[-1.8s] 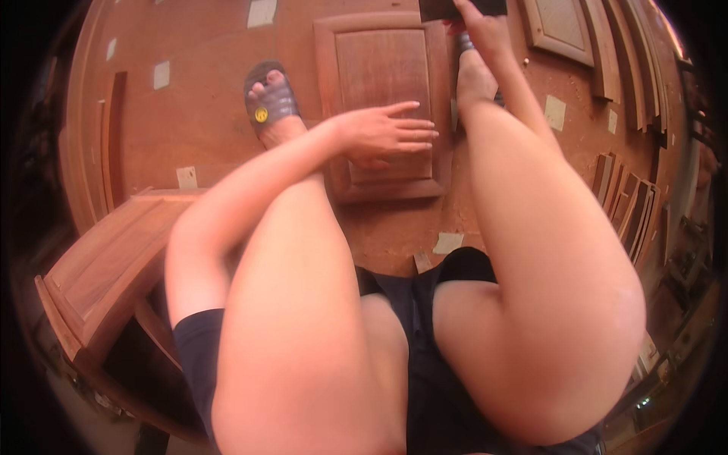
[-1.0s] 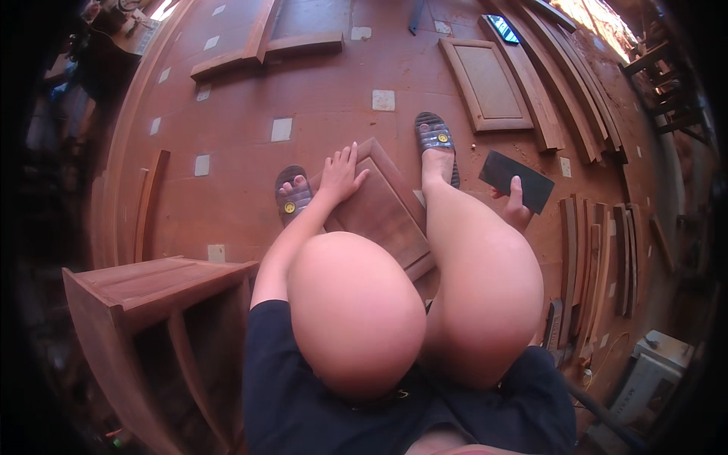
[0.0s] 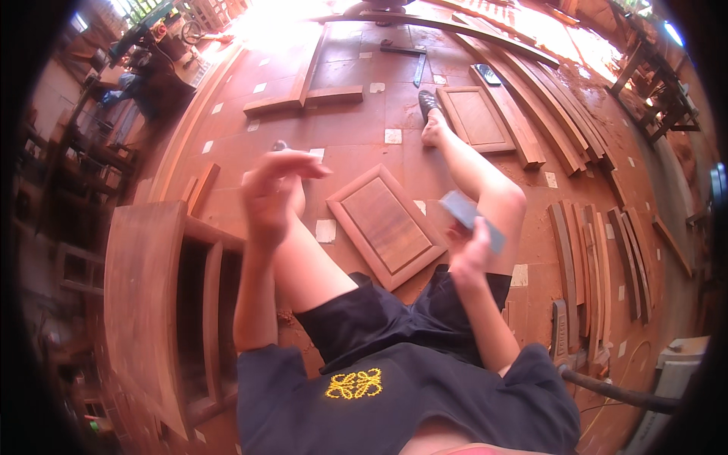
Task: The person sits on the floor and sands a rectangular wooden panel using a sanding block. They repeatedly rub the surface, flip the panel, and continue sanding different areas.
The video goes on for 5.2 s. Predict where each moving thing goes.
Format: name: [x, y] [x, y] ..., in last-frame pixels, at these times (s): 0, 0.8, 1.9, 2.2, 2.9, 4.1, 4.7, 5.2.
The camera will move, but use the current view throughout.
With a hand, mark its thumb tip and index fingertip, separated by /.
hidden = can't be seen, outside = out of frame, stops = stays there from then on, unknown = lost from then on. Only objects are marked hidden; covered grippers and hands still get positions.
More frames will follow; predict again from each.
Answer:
rectangular wooden door panel: [386, 225] [390, 229] [385, 224] [397, 242] [399, 248] stops
flat dark sanding block: [472, 221] [433, 259] [441, 195] [447, 204] [400, 209] [398, 214] [413, 205] [421, 207]
left hand: [293, 174]/[309, 159] [362, 219]/[341, 187] [370, 215]/[345, 198] [382, 234]/[358, 218] [374, 227]/[354, 214] stops
right hand: [481, 217]/[468, 214] [434, 253]/[428, 261] [441, 188]/[439, 199] [448, 194]/[450, 204] [397, 208]/[399, 199] [406, 213]/[402, 201] [413, 206]/[412, 194] [428, 208]/[424, 195]

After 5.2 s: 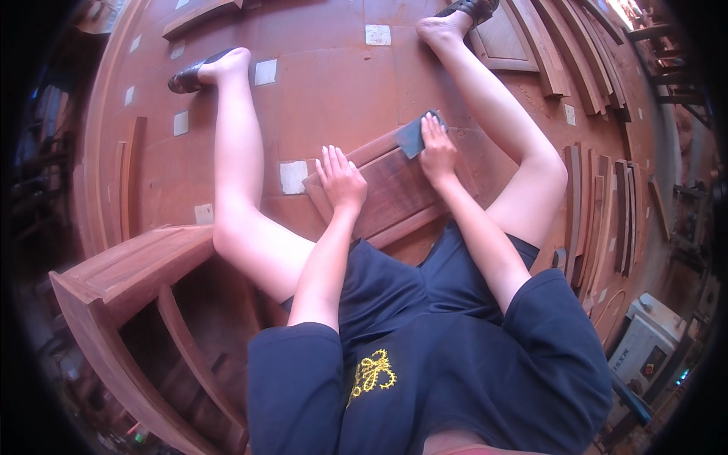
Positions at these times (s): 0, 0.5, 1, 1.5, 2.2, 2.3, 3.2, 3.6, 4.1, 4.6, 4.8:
rectangular wooden door panel: [390, 182] [384, 184] [393, 167] [400, 178] [398, 182] stops
flat dark sanding block: [419, 134] [421, 118] [422, 115] [429, 125] [430, 109] [438, 106] [415, 109] [435, 109] [439, 108] [441, 112] [434, 110]
left hand: [351, 164]/[335, 149] [352, 159]/[340, 145] [359, 151]/[341, 138] [360, 154]/[342, 140] [350, 161]/[336, 145] stops
right hand: [428, 136]/[423, 118] [430, 120]/[427, 101] [428, 118]/[423, 102] [423, 123]/[428, 121] [424, 104]/[425, 114] [433, 101]/[433, 110] [406, 105]/[407, 118] [428, 102]/[421, 111] [430, 104]/[427, 123] [432, 105]/[429, 125] [425, 107]/[424, 128]

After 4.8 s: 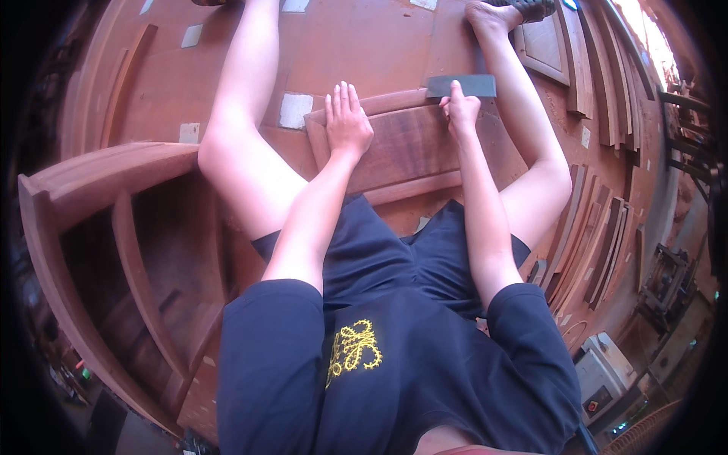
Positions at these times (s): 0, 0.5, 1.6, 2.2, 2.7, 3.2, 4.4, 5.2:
flat dark sanding block: [461, 86] [461, 85] [450, 91] [457, 89] [451, 97] [457, 97] [416, 62] [408, 63]
right hand: [453, 81]/[446, 100] [451, 80]/[447, 97] [447, 83]/[443, 104] [445, 80]/[442, 100] [440, 87]/[438, 104] [454, 86]/[447, 100] [410, 73]/[420, 82] [402, 68]/[414, 87]

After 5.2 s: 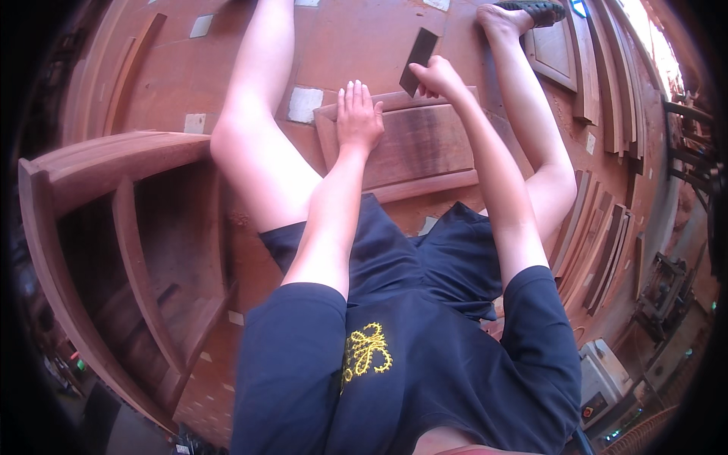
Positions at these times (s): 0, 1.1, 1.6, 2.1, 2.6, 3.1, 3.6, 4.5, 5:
flat dark sanding block: [419, 63] [524, 108] [507, 98] [496, 97] [489, 99] [416, 100] [429, 144] [488, 103] [480, 107]
left hand: [380, 103]/[363, 85] [407, 105]/[408, 88] [413, 86]/[411, 86] [405, 84]/[403, 79] [392, 87]/[390, 78] [421, 102]/[422, 74] [424, 162]/[431, 160] [440, 153]/[441, 119] unknown
right hand: [413, 67]/[424, 86] [516, 101]/[501, 113] [501, 90]/[487, 97] [491, 91]/[476, 102] [484, 96]/[476, 113] [427, 111]/[429, 108] [439, 155]/[440, 133] [485, 104]/[484, 109] [479, 109]/[477, 115]

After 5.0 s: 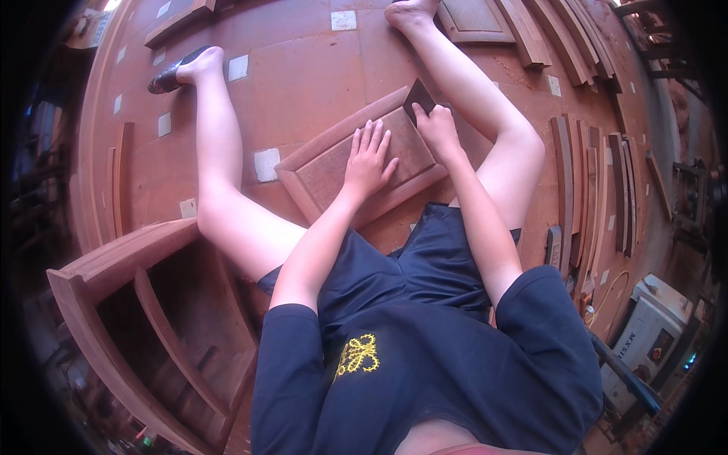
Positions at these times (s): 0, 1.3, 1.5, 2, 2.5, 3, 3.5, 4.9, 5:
rectangular wooden door panel: hidden [364, 165] [358, 159] [362, 156] [359, 152] [349, 122] [352, 124] [350, 106] [346, 108]
flat dark sanding block: [419, 102] [426, 113] [428, 110] [432, 108] [442, 112] [456, 112] [463, 109] [449, 97] [446, 95]
right hand: [416, 106]/[421, 111] [431, 100]/[424, 111] [433, 99]/[426, 107] [433, 98]/[427, 107] [449, 100]/[441, 103] [463, 99]/[454, 91] [468, 107]/[459, 92] [444, 97]/[445, 92] [444, 92]/[444, 86]

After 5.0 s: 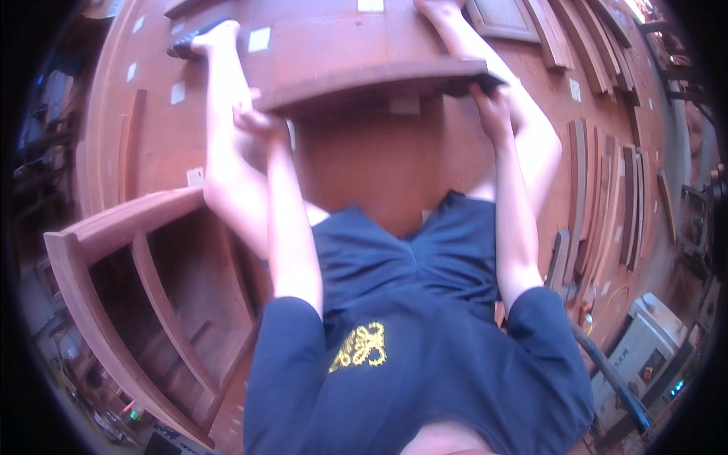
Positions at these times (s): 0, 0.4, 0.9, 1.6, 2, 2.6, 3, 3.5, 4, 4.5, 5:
rectangular wooden door panel: [373, 85] [374, 82] [377, 120] stops
flat dark sanding block: [473, 85] [471, 77] [474, 89] [452, 86] [448, 88] [448, 81] [415, 105] [370, 115] [376, 77] [305, 50] outside
left hand: [249, 102]/[256, 95] [248, 90]/[254, 80] [264, 87]/[277, 94] [286, 83]/[285, 104] [289, 85]/[289, 104] [316, 97]/[315, 101] [361, 93]/[357, 94] [359, 97]/[356, 102] [359, 53]/[356, 60] [278, 23]/[273, 31] outside
right hand: [472, 82]/[472, 76] [474, 71]/[473, 65] [473, 82]/[469, 79] [452, 73]/[447, 75] [450, 76]/[445, 78] [447, 78]/[447, 76] [417, 89]/[411, 98] [381, 254]/[394, 241] [395, 275]/[396, 262] [364, 247]/[370, 225] unknown

